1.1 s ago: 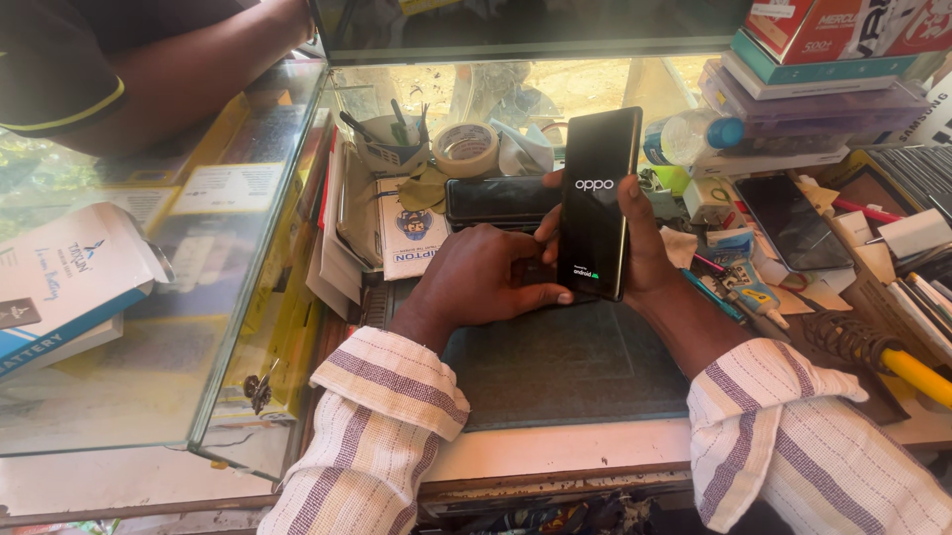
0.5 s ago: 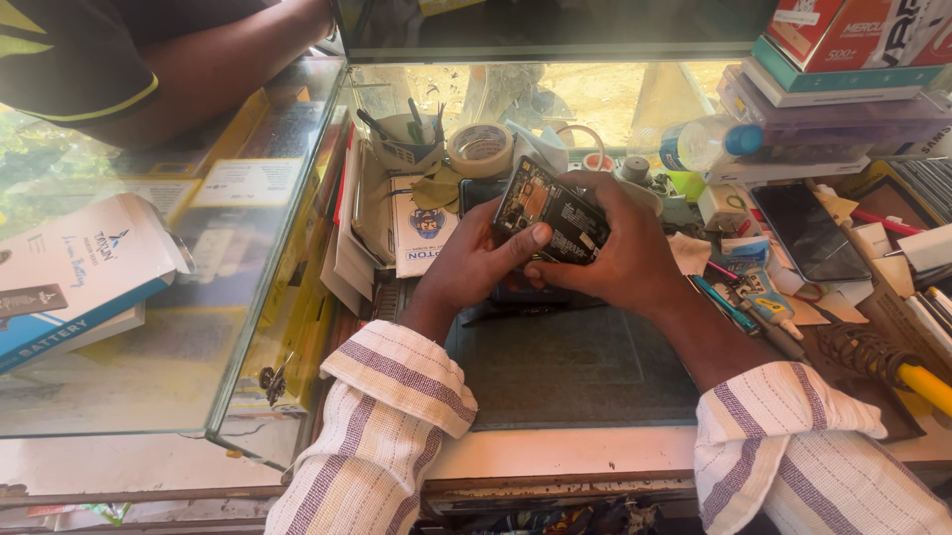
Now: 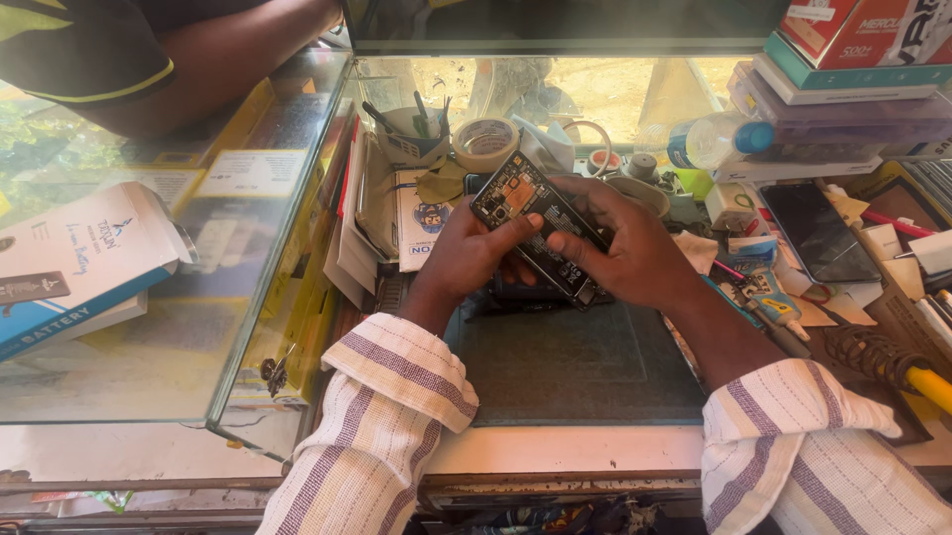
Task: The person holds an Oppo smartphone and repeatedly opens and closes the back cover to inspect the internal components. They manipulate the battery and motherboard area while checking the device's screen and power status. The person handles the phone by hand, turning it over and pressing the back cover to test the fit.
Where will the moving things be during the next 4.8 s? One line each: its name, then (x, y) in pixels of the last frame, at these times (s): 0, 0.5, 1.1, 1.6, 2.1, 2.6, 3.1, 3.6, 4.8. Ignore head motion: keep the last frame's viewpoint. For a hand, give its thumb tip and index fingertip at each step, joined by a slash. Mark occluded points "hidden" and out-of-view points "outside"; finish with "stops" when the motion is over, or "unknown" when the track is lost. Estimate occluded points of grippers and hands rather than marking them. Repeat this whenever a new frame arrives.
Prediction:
black Oppo smartphone with exposed back: (541, 229) (551, 246) (543, 225) (544, 193) (577, 188) (577, 188) (584, 192) (584, 190) (520, 229)
left hand: (537, 220)/(537, 222) (549, 234)/(550, 235) (541, 212)/(544, 217) (557, 216)/(545, 176) (547, 209)/(531, 206) (531, 194)/(536, 202) (561, 236)/(541, 205) (555, 233)/(536, 212) (540, 225)/(547, 203)
right hand: (552, 245)/(554, 182) (563, 228)/(577, 207) (552, 249)/(561, 184) (559, 242)/(557, 166) (623, 190)/(553, 200) (626, 193)/(552, 193) (637, 183)/(565, 198) (637, 188)/(565, 201) (542, 258)/(557, 203)

